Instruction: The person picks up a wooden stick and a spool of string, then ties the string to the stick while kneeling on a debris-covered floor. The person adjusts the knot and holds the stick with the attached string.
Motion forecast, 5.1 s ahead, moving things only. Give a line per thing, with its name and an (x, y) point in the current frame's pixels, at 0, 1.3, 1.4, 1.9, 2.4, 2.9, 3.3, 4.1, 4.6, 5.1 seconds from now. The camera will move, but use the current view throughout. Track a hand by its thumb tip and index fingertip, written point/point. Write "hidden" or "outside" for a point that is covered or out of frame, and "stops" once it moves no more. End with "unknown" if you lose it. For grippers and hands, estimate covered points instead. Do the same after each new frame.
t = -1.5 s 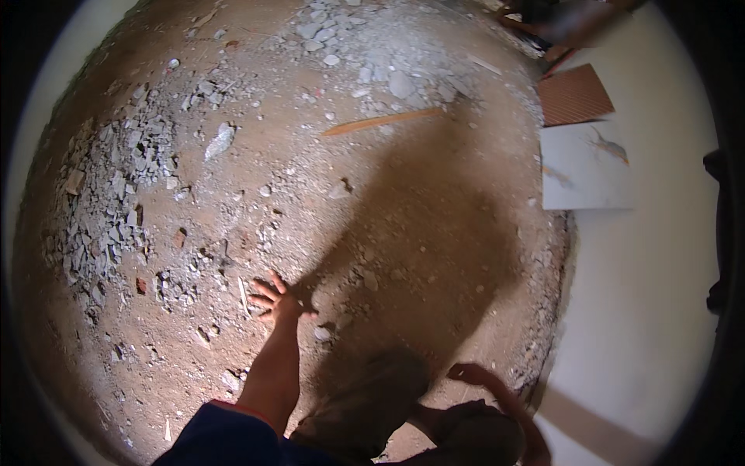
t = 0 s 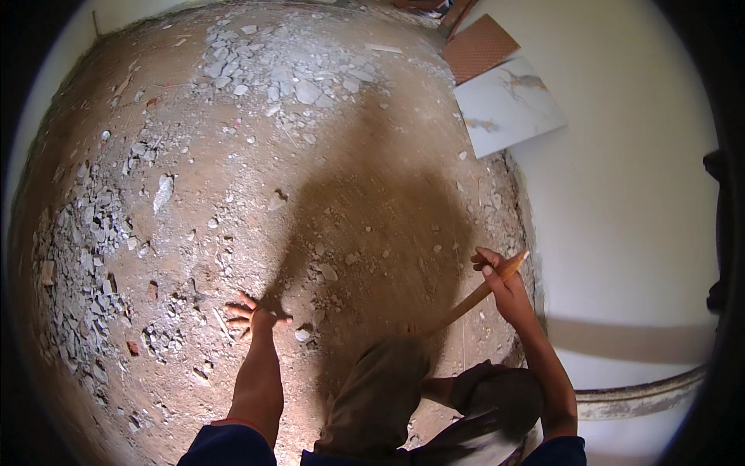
pointed wooden stick: (468, 303) (488, 285) (511, 294) (494, 333) (453, 324) (388, 328) (326, 311) (485, 323) (584, 313) (486, 446)
grey spool of string: hidden (278, 292) (278, 292) (278, 292) (278, 292) (278, 292) (278, 292) (278, 292) (286, 289) outside
left hand: (291, 319)/(236, 292) (285, 320)/(255, 291) (280, 315)/(267, 285) (349, 342)/(323, 307) (400, 361)/(397, 335) (377, 339)/(373, 309) (326, 315)/(322, 294) (357, 307)/(333, 275) (277, 280)/(278, 269) outside/(477, 449)
right hand: (490, 264)/(484, 248) (538, 254)/(520, 259) (562, 266)/(539, 265) (562, 284)/(517, 286) (429, 329)/(429, 305) (422, 365)/(420, 358) (514, 299)/(505, 285) (490, 299)/(482, 282) (572, 295)/(571, 282) (465, 422)/(438, 418)

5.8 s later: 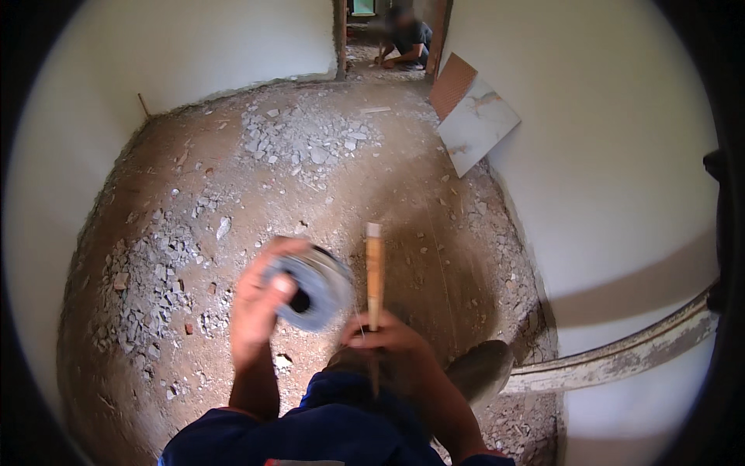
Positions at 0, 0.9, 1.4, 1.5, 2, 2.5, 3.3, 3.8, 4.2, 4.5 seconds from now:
pointed wooden stick: (375, 303) (590, 396) (430, 317) (433, 323) (513, 375) (533, 396) (560, 411) (477, 293) (503, 307) (494, 315)
grey spool of string: (307, 288) (288, 330) (315, 304) stops
thin white string: (355, 330) (385, 351) (395, 359) (395, 364) (415, 336) (406, 327) (408, 314) (452, 296) (462, 293) (458, 308)
left hand: (290, 284)/(306, 245) (286, 317)/(283, 319) (398, 350)/(410, 333) (401, 349)/(409, 340) (304, 265)/(302, 269) (274, 228)/(269, 233) (250, 185)/(246, 189) (439, 305)/(445, 308) (445, 294)/(447, 297) (439, 286)/(441, 287)
right hand: (354, 347)/(344, 340) (579, 387)/(581, 383) (420, 336)/(421, 326) (424, 341)/(425, 332) (500, 381)/(503, 379) (520, 406)/(521, 405) (544, 411)/(544, 409) (461, 309)/(464, 304) (479, 317)/(476, 316) (475, 330)/(472, 328)

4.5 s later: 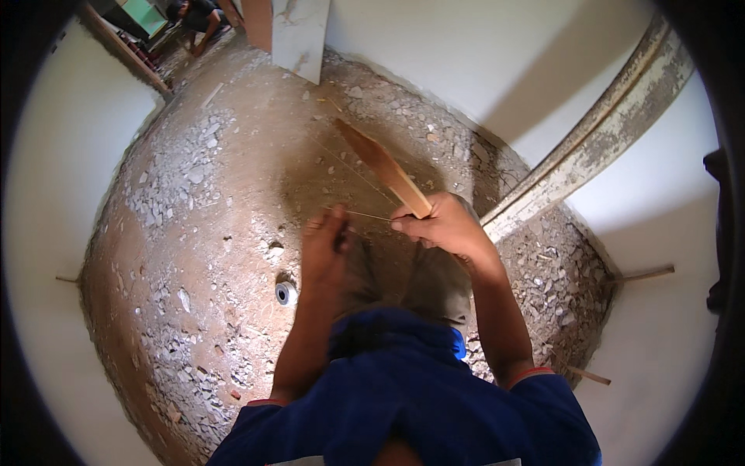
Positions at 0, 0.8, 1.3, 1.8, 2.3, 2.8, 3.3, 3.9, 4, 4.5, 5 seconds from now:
pointed wooden stick: (407, 196) (491, 228) (495, 254) (427, 224) (375, 210) (452, 237) (373, 240) (367, 253) (371, 252) (427, 260) (395, 284)
thin white string: (368, 216) (356, 224) (366, 228) (369, 225) (368, 232) (359, 247) (359, 254) (329, 255) (334, 255) (336, 268) (348, 257)
left hand: (335, 209)/(340, 208) (204, 204)/(209, 201) (207, 187)/(213, 186) (367, 272)/(355, 262) (362, 239)/(378, 241) (356, 231)/(366, 232) (358, 248)/(369, 248) (316, 260)/(319, 252) (322, 263)/(326, 256) (318, 254)/(326, 251) (334, 251)/(343, 249)
right hand: (397, 227)/(396, 224) (476, 250)/(476, 248) (477, 260)/(476, 262) (415, 239)/(420, 239) (374, 232)/(381, 227) (443, 223)/(438, 195) (373, 273)/(362, 264) (351, 265)/(348, 263) (351, 261)/(350, 259) (405, 259)/(404, 255) (359, 258)/(353, 269)

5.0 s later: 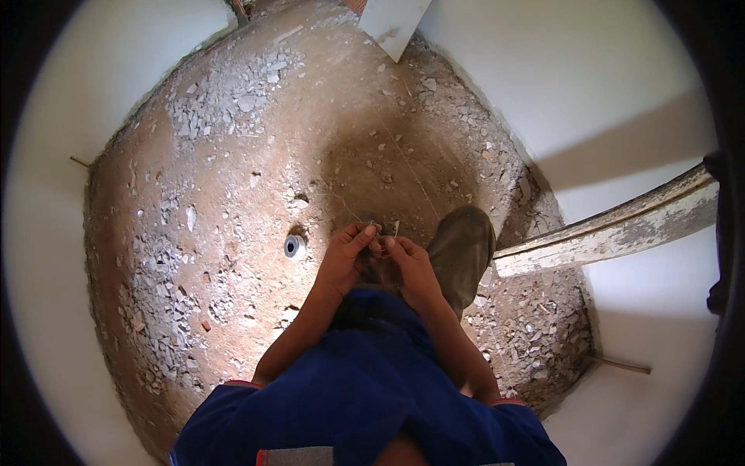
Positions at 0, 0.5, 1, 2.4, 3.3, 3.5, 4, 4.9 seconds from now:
pointed wooden stick: (413, 280) (413, 290) hidden (416, 295) (411, 291) stops
left hand: (369, 226)/(377, 228) (365, 249)/(371, 261) (371, 238)/(381, 238) (381, 246)/(384, 224) (370, 247)/(367, 236) (370, 248)/(366, 237) (374, 247)/(373, 238) (379, 249)/(383, 237)

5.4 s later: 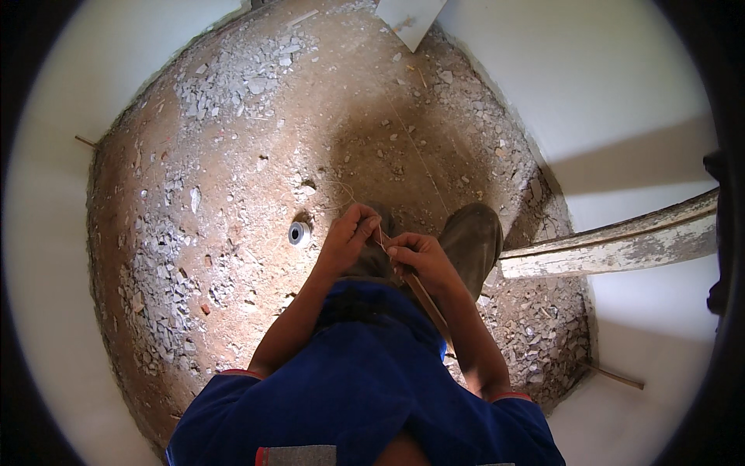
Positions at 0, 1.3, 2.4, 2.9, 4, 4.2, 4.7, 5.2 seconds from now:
pointed wooden stick: (419, 291) (418, 287) (420, 295) hidden (424, 296) (430, 304) (426, 301) (425, 298)
thin white string: (382, 239) (380, 236) (390, 236) (394, 255) (393, 248) stops
left hand: (375, 219)/(374, 221) (362, 204)/(367, 210) (381, 221)/(389, 225) (387, 230)/(392, 235) (394, 240)/(398, 241) (395, 248)/(399, 258) (388, 243)/(394, 245) (391, 244)/(394, 239)
right hand: (391, 249)/(390, 250) (397, 236)/(392, 230) (401, 247)/(398, 249) (407, 256)/(404, 257) (402, 257)/(400, 251) (402, 264)/(400, 256) (406, 249)/(402, 246) (410, 241)/(409, 236)

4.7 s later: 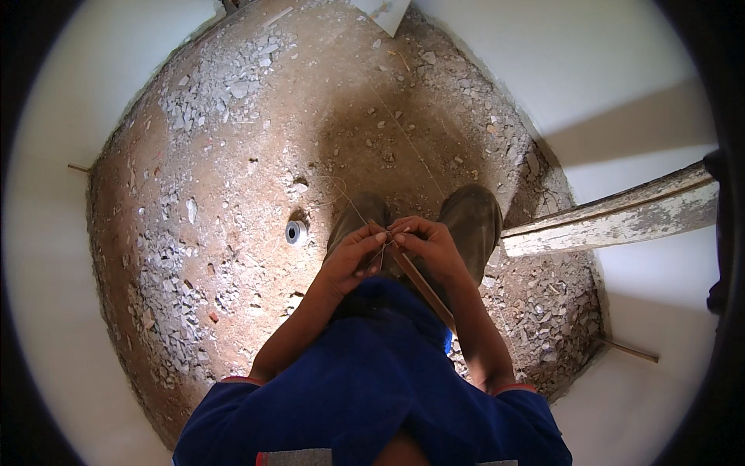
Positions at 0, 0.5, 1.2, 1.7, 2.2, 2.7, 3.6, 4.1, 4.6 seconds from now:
pointed wooden stick: (425, 290) (424, 287) (426, 291) (419, 281) (418, 269) (415, 267) (414, 246) (399, 207) (434, 193)
thin white string: (388, 238) (392, 238) (395, 228) (385, 228) (317, 187) (341, 214) (352, 188) (378, 197) (394, 194)
left hand: (380, 235)/(386, 236) (383, 235)/(386, 230) (388, 246)/(390, 230) (347, 217)/(354, 204) (269, 170)/(266, 154) (332, 205)/(337, 193) (351, 195)/(348, 188) (389, 232)/(380, 209) (352, 216)/(363, 212)
right hand: (398, 239)/(395, 236) (403, 230)/(402, 225) (409, 226)/(405, 217) (417, 253)/(420, 234) (420, 278)/(417, 260) (422, 274)/(416, 255) (411, 246)/(409, 228) (403, 199)/(404, 177) (438, 177)/(432, 161)

